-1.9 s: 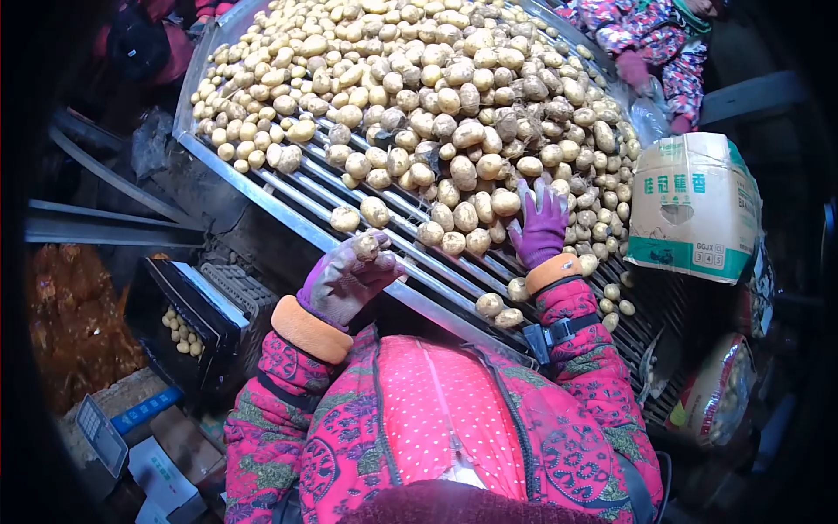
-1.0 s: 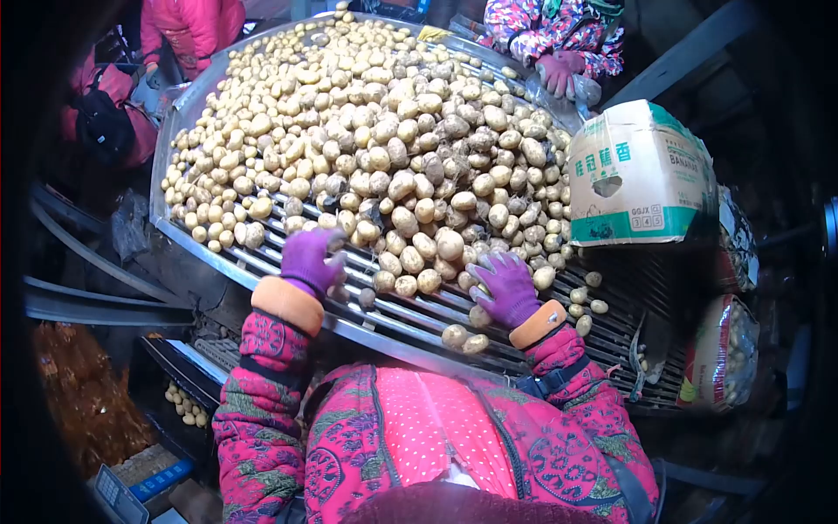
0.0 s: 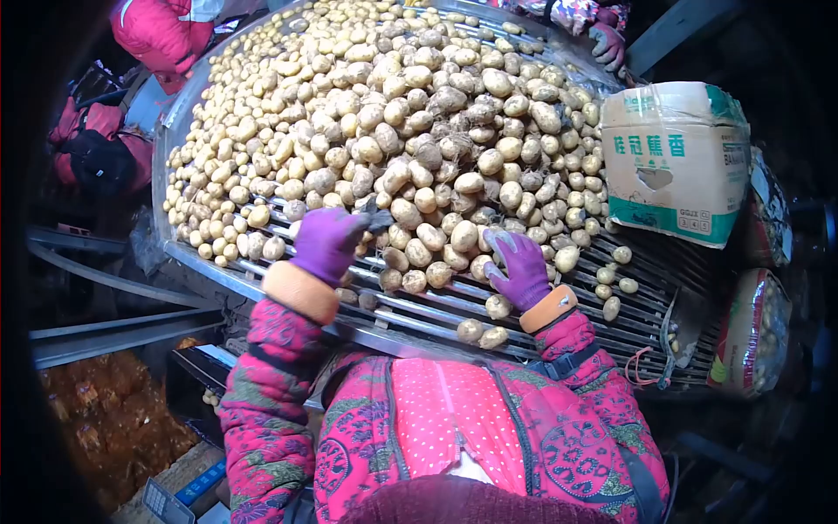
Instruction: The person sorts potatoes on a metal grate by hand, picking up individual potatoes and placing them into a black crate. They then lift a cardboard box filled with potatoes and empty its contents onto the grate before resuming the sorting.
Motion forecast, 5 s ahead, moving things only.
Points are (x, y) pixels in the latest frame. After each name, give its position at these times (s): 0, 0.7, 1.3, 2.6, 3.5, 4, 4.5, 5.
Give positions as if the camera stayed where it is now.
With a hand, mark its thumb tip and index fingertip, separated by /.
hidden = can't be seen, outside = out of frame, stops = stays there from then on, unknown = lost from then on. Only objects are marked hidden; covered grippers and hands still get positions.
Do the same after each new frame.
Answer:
dark scrap of debris: (375, 219) (319, 234) hidden hidden hidden hidden hidden hidden
left hand: (354, 229)/(369, 215) (302, 237)/(303, 229) (269, 333)/(261, 333) (322, 307)/(323, 277) (341, 295)/(335, 269) (341, 294)/(337, 268) (340, 295)/(339, 269) (335, 290)/(335, 266)
right hand: (487, 266)/(488, 232) (486, 275)/(490, 235) (476, 285)/(476, 242) (441, 206)/(439, 155) (440, 104)/(455, 72) (434, 204)/(424, 158) (526, 311)/(523, 276) (545, 201)/(546, 173)

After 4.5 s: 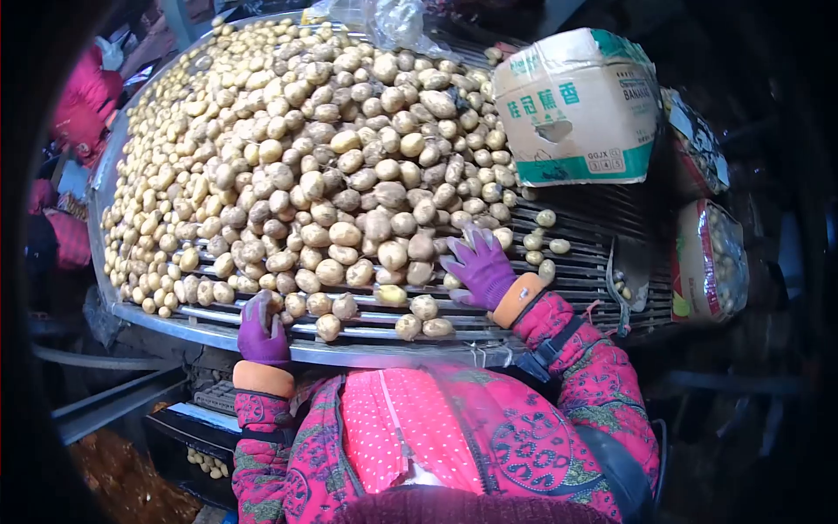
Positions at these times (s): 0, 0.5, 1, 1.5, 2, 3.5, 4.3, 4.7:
greenish-yellow potato: (390, 296) (390, 296) (390, 296) (390, 296) (361, 289) (329, 292) (249, 382) hidden
pair of muddy potatoes: hidden hidden hidden hidden (324, 312) (298, 308) (224, 404) hidden
left hand: (274, 318)/(267, 293) (269, 314)/(263, 291) (268, 314)/(262, 300) (302, 311)/(311, 306) (313, 306)/(309, 281) (267, 297)/(307, 268) (200, 408)/(215, 369) (323, 493)/(313, 500)
right hand: (456, 293)/(444, 260) (449, 182)/(445, 155) (427, 301)/(412, 294) (417, 307)/(399, 287) (364, 314)/(343, 281) (352, 294)/(329, 262) (382, 253)/(368, 218) (387, 250)/(378, 220)

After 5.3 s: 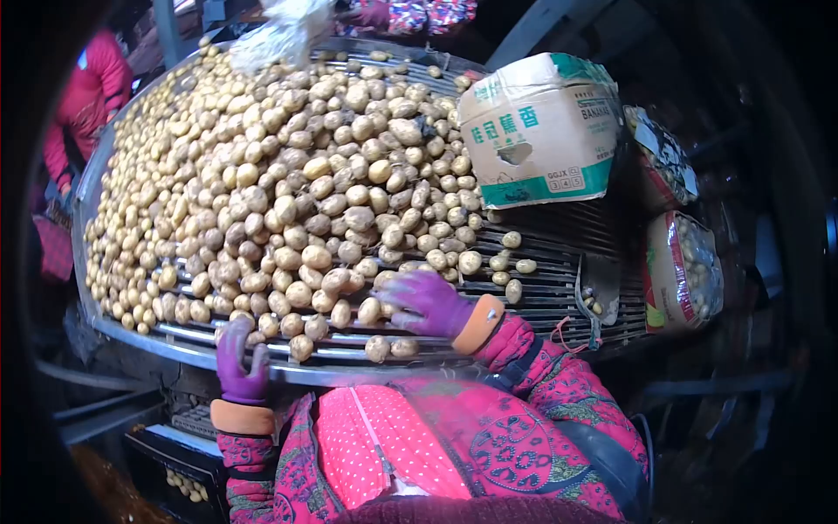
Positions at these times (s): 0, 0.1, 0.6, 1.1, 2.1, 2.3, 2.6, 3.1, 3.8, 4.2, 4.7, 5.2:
green and white cardboard box: (540, 131) (540, 131) (575, 145) (566, 145) stops
round pale potato: hidden hidden (469, 263) (469, 263) (450, 293) (448, 287) (330, 316) (214, 468) hidden hidden hidden hidden
left hand: (259, 349)/(245, 322) (276, 342)/(265, 315) (284, 342)/(275, 313) (283, 340)/(274, 314) (281, 339)/(272, 313) (257, 337)/(245, 314) (250, 319)/(292, 307) (193, 478)/(194, 453) (232, 508)/(229, 506) (219, 360)/(199, 340) (267, 337)/(251, 311) (266, 336)/(250, 313)
right hand: (395, 322)/(380, 298) (419, 280)/(412, 256) (533, 203)/(546, 189) (487, 289)/(488, 263) (450, 310)/(443, 278) (440, 301)/(437, 266) (334, 317)/(323, 298) (335, 297)/(316, 261) (344, 298)/(327, 249) (333, 304)/(320, 254) (304, 227)/(292, 187) (287, 250)/(276, 217)

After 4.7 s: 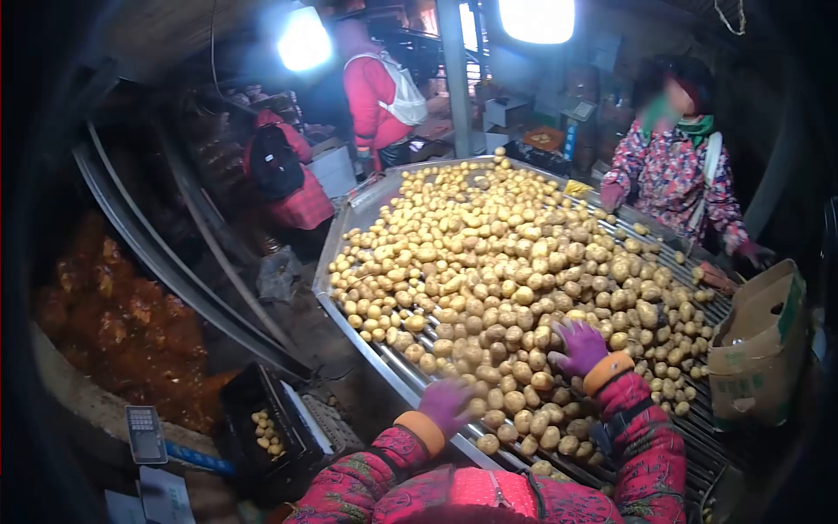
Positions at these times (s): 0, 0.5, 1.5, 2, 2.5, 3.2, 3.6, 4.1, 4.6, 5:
oval pale potato: hidden hidden (591, 357) (580, 367) (539, 381) (466, 404) (422, 413) outside hidden hidden
left hand: (475, 413)/(477, 389) (472, 411)/(474, 390) (462, 405)/(467, 383) (499, 414)/(508, 393) (522, 387)/(531, 385) (508, 389)/(509, 376) (403, 396)/(427, 387) (291, 516)/(304, 514) outside (371, 416)/(358, 400)
right hand: (551, 356)/(556, 323) (529, 365)/(533, 338) (592, 377)/(594, 358) (580, 382)/(580, 370) (540, 387)/(540, 361) (620, 358)/(619, 339) (534, 385)/(544, 350) (563, 398)/(568, 371) (558, 406)/(568, 379) (560, 420)/(564, 393)

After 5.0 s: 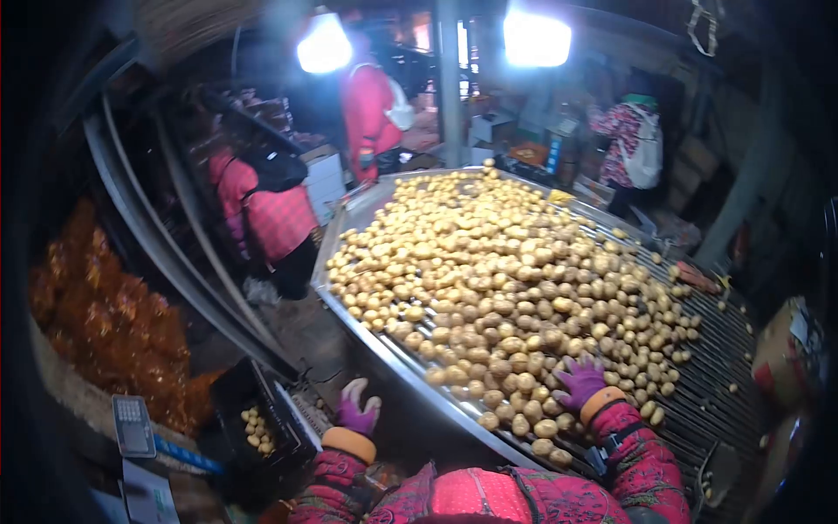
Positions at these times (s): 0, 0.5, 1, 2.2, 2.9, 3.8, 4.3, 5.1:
round tan potato: hidden hidden hidden hidden hidden hidden (533, 366) (502, 379)
left hand: (376, 399)/(363, 382) (474, 405)/(475, 381) (478, 393)/(479, 369) (479, 391)/(480, 368) (479, 391)/(477, 369) (481, 385)/(481, 366) (535, 357)/(541, 358) (488, 360)/(509, 364)
right hand: (555, 397)/(557, 372) (564, 402)/(564, 374) (617, 293)/(618, 282) (623, 335)/(617, 332) (625, 309)/(628, 298) (620, 338)/(617, 322) (633, 291)/(639, 277) (630, 301)/(632, 283)

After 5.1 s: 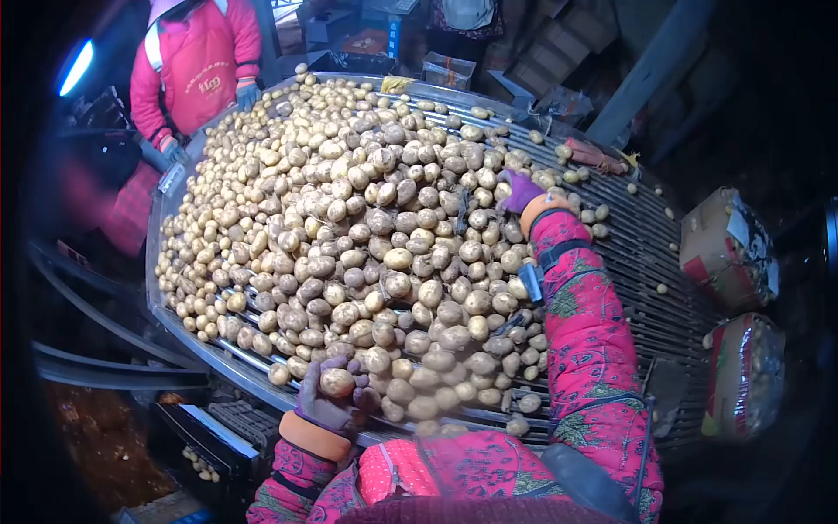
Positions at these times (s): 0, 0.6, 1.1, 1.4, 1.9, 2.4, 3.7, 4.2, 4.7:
round tan potato: (337, 383) (328, 397) (325, 433) (320, 440) (242, 495) outside hidden hidden hidden
large yellow potato: hidden hidden (480, 226) (317, 419) (232, 473) hidden hidden hidden hidden
oblong yellow potato: hidden hidden hidden hidden hidden hidden (359, 349) (268, 412) (271, 403)
left hand: (311, 363)/(339, 358) (291, 380)/(330, 368) (296, 408)/(321, 402) (296, 420)/(316, 384) (222, 486)/(221, 449) outside (292, 405)/(294, 379) (254, 413)/(272, 384) (254, 397)/(271, 370)
right hand: (507, 202)/(505, 178) (489, 209)/(487, 186) (480, 236)/(468, 206) (334, 419)/(306, 377) (344, 343)/(343, 321) (369, 346)/(356, 314) (351, 359)/(348, 341) (389, 401)/(373, 359) (334, 384)/(315, 342)

